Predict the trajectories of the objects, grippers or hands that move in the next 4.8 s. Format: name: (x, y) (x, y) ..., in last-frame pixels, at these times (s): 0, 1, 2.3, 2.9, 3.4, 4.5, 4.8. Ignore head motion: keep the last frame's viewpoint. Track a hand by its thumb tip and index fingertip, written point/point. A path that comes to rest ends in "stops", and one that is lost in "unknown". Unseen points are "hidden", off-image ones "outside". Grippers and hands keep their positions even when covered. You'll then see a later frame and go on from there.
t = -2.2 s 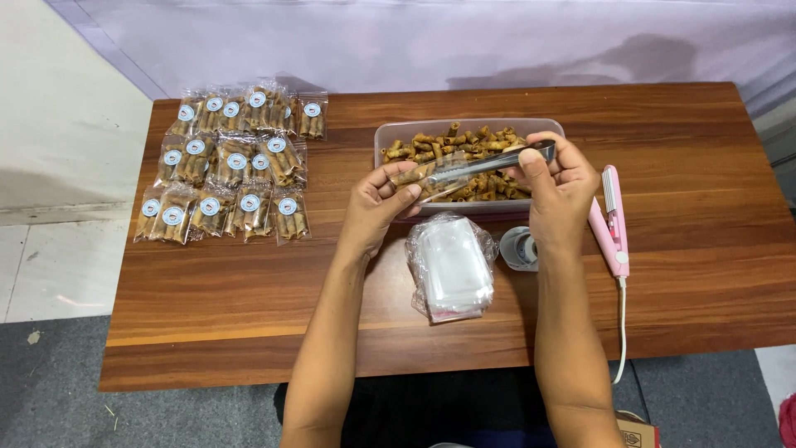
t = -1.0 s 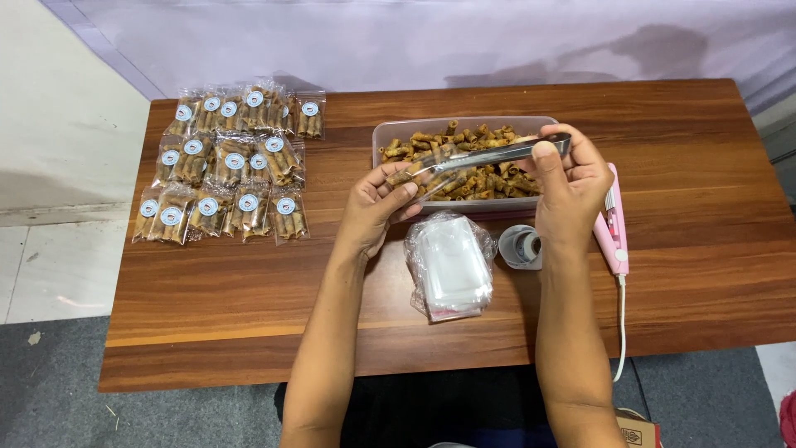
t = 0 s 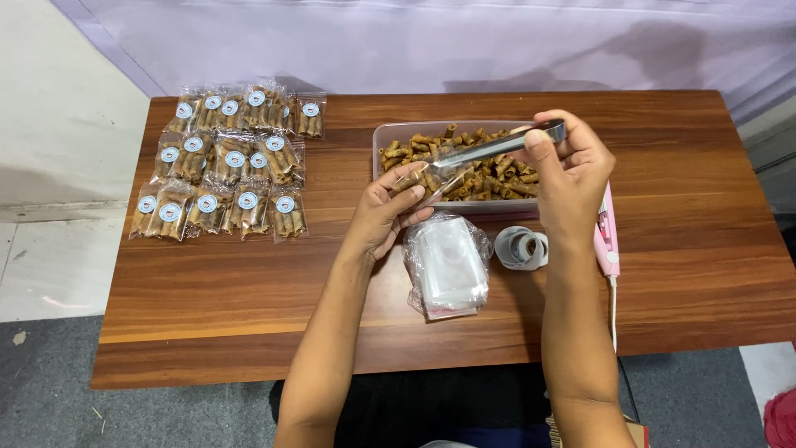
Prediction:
metal tongs: (498, 146) (513, 160) (532, 137) (506, 124) (521, 135) (493, 148) (540, 139)
small clear bag of snack rolls: (429, 180) (409, 174) (410, 174) (407, 171) (411, 173) (388, 162) (391, 164)
left hand: (425, 189)/(423, 163) (395, 197)/(396, 170) (395, 196)/(395, 171) (393, 195)/(393, 170) (396, 196)/(396, 170) (379, 188)/(377, 163) (382, 189)/(380, 164)
right hand: (532, 131)/(539, 118) (540, 147)/(543, 139) (558, 136)/(569, 123) (524, 116)/(531, 107) (556, 122)/(560, 118) (517, 133)/(522, 124) (563, 127)/(572, 119)

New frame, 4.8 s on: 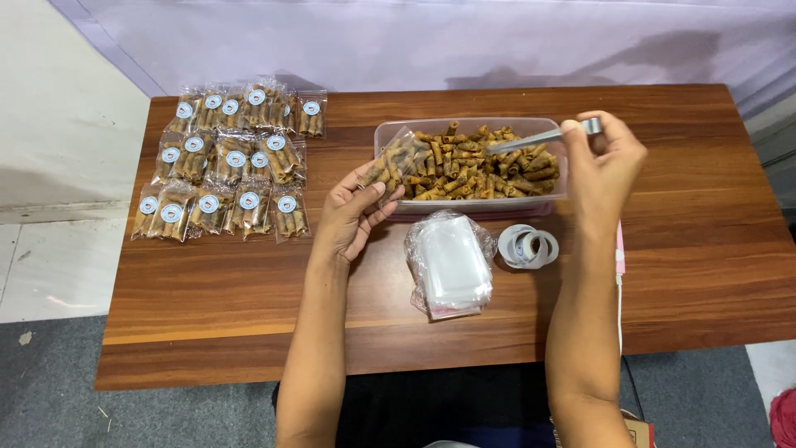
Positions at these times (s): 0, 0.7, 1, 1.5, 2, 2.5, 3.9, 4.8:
metal tongs: (544, 137) (557, 143) (549, 139) (511, 139) (479, 151) (484, 145) (473, 138) (474, 130)
small clear bag of snack rolls: (392, 163) (401, 166) (407, 172) (415, 174) (419, 183) (415, 183) stops
left hand: (383, 188)/(381, 163) (389, 191)/(388, 165) (394, 193)/(392, 167) (399, 197)/(399, 172) (405, 201)/(406, 174) (401, 204)/(403, 175) (415, 201)/(411, 175) (414, 205)/(414, 179)
right hand: (567, 124)/(576, 116) (582, 133)/(590, 127) (582, 127)/(587, 121) (547, 121)/(551, 117) (505, 127)/(506, 120) (510, 122)/(513, 109) (500, 118)/(505, 103) (490, 101)/(490, 102)

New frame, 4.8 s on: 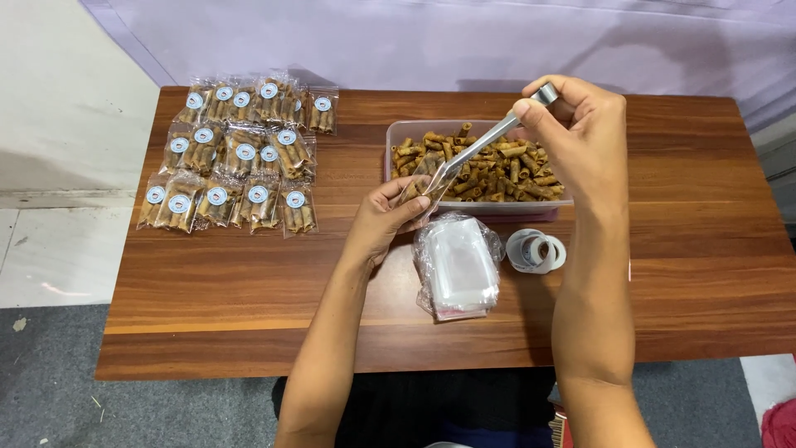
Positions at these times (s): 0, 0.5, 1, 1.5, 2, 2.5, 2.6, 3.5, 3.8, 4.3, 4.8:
metal tongs: (496, 131) (504, 155) (522, 168) (513, 190) (518, 181) (507, 175) (512, 175) (510, 181) (514, 180) (517, 179) (549, 164)
small clear bag of snack rolls: (427, 187) (439, 198) (443, 200) (445, 222) (449, 209) (435, 202) (438, 201) (443, 202) stops
left hand: (428, 204)/(428, 178) (443, 212)/(440, 189) (449, 214)/(446, 194) (452, 232)/(455, 209) (449, 228)/(451, 204) (444, 214)/(441, 192) (443, 214)/(440, 192) (444, 221)/(445, 199) (446, 220)/(445, 201) (447, 221)/(445, 202) (443, 218)/(441, 196)
right hand: (515, 102)/(514, 104) (535, 133)/(537, 123) (558, 154)/(560, 144) (544, 167)/(543, 155) (552, 159)/(551, 151) (542, 160)/(545, 151) (546, 159)/(550, 151) (543, 165)/(547, 155) (546, 164)/(549, 153) (552, 162)/(555, 151) (587, 151)/(590, 142)

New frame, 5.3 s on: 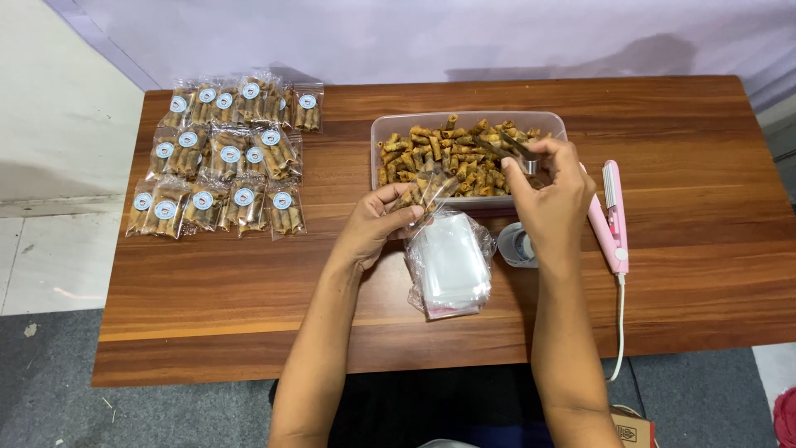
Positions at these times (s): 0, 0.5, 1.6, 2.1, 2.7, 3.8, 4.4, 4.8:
small clear bag of snack rolls: (427, 194) (427, 192) (439, 204) (447, 219) stops
pink heat sealer iron: (611, 223) (611, 223) (611, 223) (611, 223) (611, 223) (651, 198) (532, 226) (520, 225)
left hand: (423, 210)/(421, 189) (424, 207)/(421, 188) (449, 218)/(444, 186) (458, 221)/(457, 198) (457, 217)/(455, 197) (456, 218)/(459, 203) stops
right hand: (507, 160)/(531, 151) (498, 178)/(510, 163) (449, 195)/(450, 184) (454, 211)/(453, 204) (496, 202)/(495, 190) (627, 226)/(647, 210) (542, 259)/(545, 219) (532, 257)/(532, 219)

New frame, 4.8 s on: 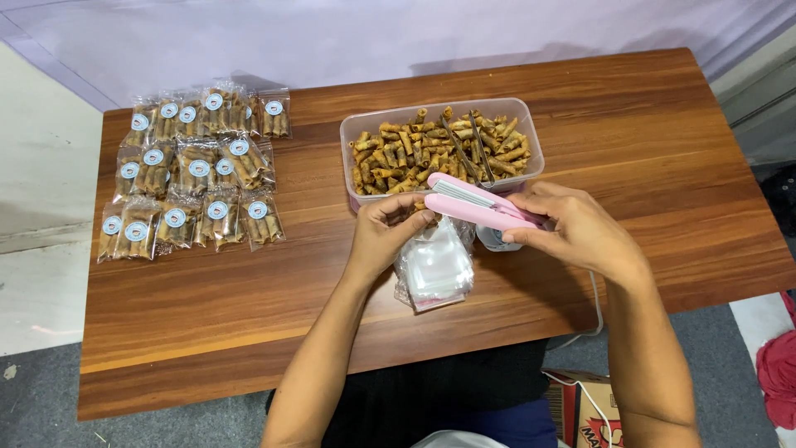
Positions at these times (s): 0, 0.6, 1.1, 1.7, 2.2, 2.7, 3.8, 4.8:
pink heat sealer iron: (488, 208) (487, 209) (486, 208) (483, 208) (481, 203) (468, 208) (484, 191) (472, 198)
left hand: (436, 213)/(430, 192) (434, 216)/(429, 196) (435, 218)/(432, 194) (436, 215)/(432, 203) (439, 217)/(433, 202) (439, 220)/(436, 210) (430, 215)/(430, 201) (434, 217)/(433, 204)
right hand: (508, 240)/(504, 203) (508, 236)/(501, 204) (505, 233)/(497, 202) (502, 238)/(490, 206) (503, 236)/(491, 202) (492, 235)/(482, 203) (504, 221)/(493, 189) (494, 224)/(483, 194)

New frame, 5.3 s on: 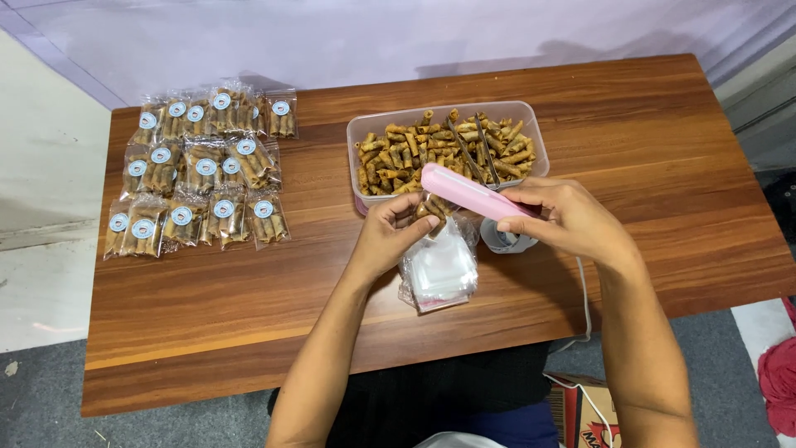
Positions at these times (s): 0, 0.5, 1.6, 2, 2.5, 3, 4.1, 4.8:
small clear bag of snack rolls: (434, 209) (433, 204) (434, 204) (434, 203) (435, 204) (431, 203) (432, 233) (430, 228)
pink heat sealer iron: (481, 199) (577, 158) (584, 186) (582, 186) (588, 186) (589, 195) stops
left hand: (443, 222)/(442, 202) (436, 218)/(435, 191) (438, 215)/(434, 187) (438, 215)/(434, 188) (441, 215)/(435, 187) (438, 214)/(430, 186) (428, 206)/(426, 196) (418, 213)/(410, 180)
right hand: (501, 226)/(489, 196) (578, 193)/(579, 166) (575, 211)/(596, 187) (573, 210)/(586, 194) (576, 212)/(610, 187) (514, 191)/(528, 175) (431, 199)/(428, 201) (433, 195)/(436, 175)

